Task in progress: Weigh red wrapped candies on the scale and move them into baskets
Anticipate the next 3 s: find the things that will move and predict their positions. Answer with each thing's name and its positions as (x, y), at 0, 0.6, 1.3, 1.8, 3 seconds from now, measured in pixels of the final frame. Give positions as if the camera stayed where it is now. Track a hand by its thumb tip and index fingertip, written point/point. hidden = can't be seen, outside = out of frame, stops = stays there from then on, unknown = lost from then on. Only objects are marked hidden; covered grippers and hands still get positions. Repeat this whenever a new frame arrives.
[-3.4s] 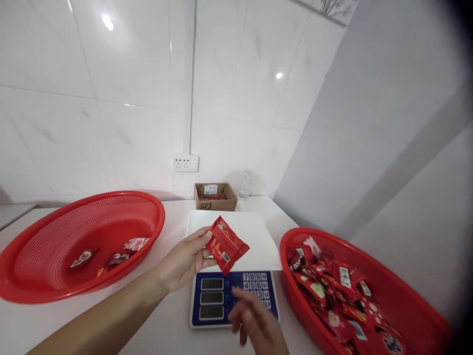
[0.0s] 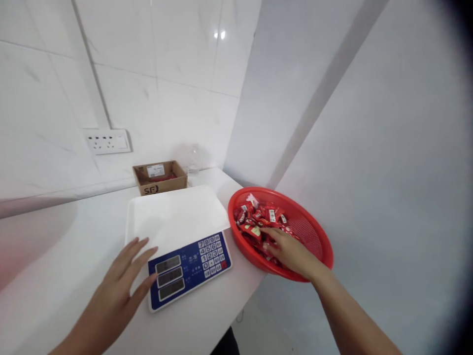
handful of small red and orange candies: hidden hidden (259, 219) (268, 203) (173, 217)
left hand: (149, 273)/(154, 249) (171, 281)/(178, 261) (164, 279)/(172, 261) (170, 274)/(179, 260) (157, 233)/(158, 218)

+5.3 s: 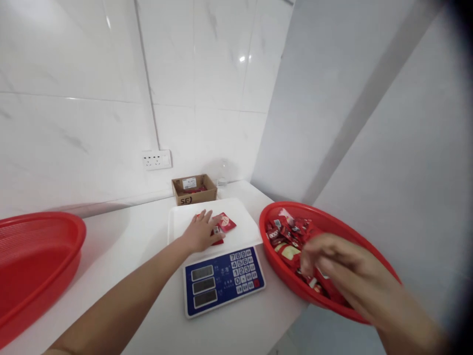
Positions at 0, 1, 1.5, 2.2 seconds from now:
red packet with cartoon picture: hidden (282, 237) (231, 245) (213, 219)
left hand: (224, 234)/(221, 217) (252, 265)/(243, 233) (210, 256)/(205, 241) (154, 324)/(156, 323)
right hand: (313, 261)/(301, 256) (284, 238)/(276, 236) (233, 236)/(230, 241) (262, 330)/(258, 333)

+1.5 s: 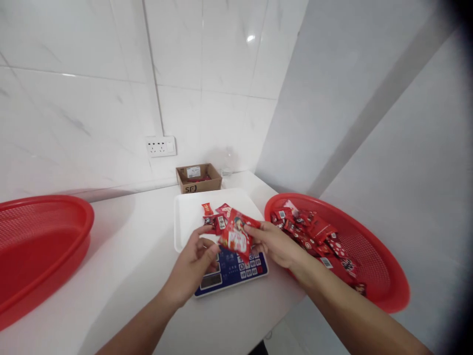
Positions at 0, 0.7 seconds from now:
red packet with cartoon picture: (238, 234) (220, 208)
left hand: (219, 243)/(213, 229) (165, 304)/(166, 303)
right hand: (241, 225)/(238, 229) (269, 313)/(264, 315)

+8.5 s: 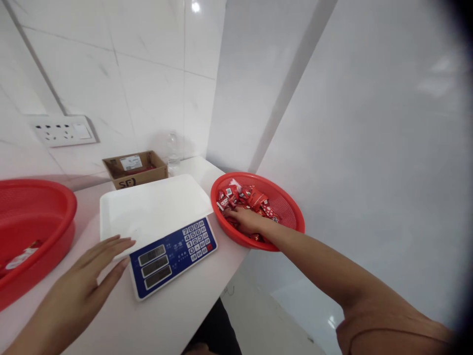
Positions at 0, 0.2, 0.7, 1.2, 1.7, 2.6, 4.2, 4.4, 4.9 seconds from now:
handful of red candies with white lettering: hidden (234, 211) (249, 202) (236, 183) (167, 205) (170, 204) (165, 208) stops
right hand: (238, 227)/(223, 215) (242, 219)/(228, 212) (244, 196)/(241, 186) (234, 179)/(233, 174) (164, 201)/(159, 197) (176, 191)/(171, 187) (246, 220)/(234, 214) (245, 208)/(240, 205) (253, 193)/(256, 199)

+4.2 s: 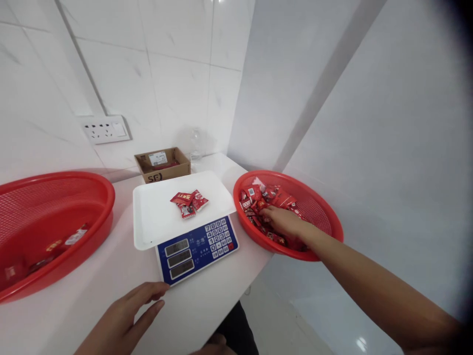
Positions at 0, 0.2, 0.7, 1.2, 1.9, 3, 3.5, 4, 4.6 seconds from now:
red snack packet with white and yellow front: (283, 200) (282, 198) (279, 191) (275, 180) (193, 293) (169, 210) stops
small red wrapped candy: hidden hidden hidden hidden (206, 312) (217, 286) (193, 320) (187, 309) (183, 316)
left hand: (161, 303)/(170, 286) (159, 303)/(167, 285) (158, 299)/(165, 286) (169, 296)/(177, 278) (181, 286)/(191, 266) (178, 230)/(183, 222) (207, 326)/(218, 289) (196, 315)/(201, 302) (190, 323)/(197, 309)
right hand: (271, 222)/(258, 214) (270, 209)/(265, 206) (281, 194)/(283, 200) (279, 188)/(275, 189) (211, 299)/(197, 306) (233, 285)/(223, 282) (198, 321)/(191, 326) (192, 223)/(191, 216) (196, 214)/(196, 217)

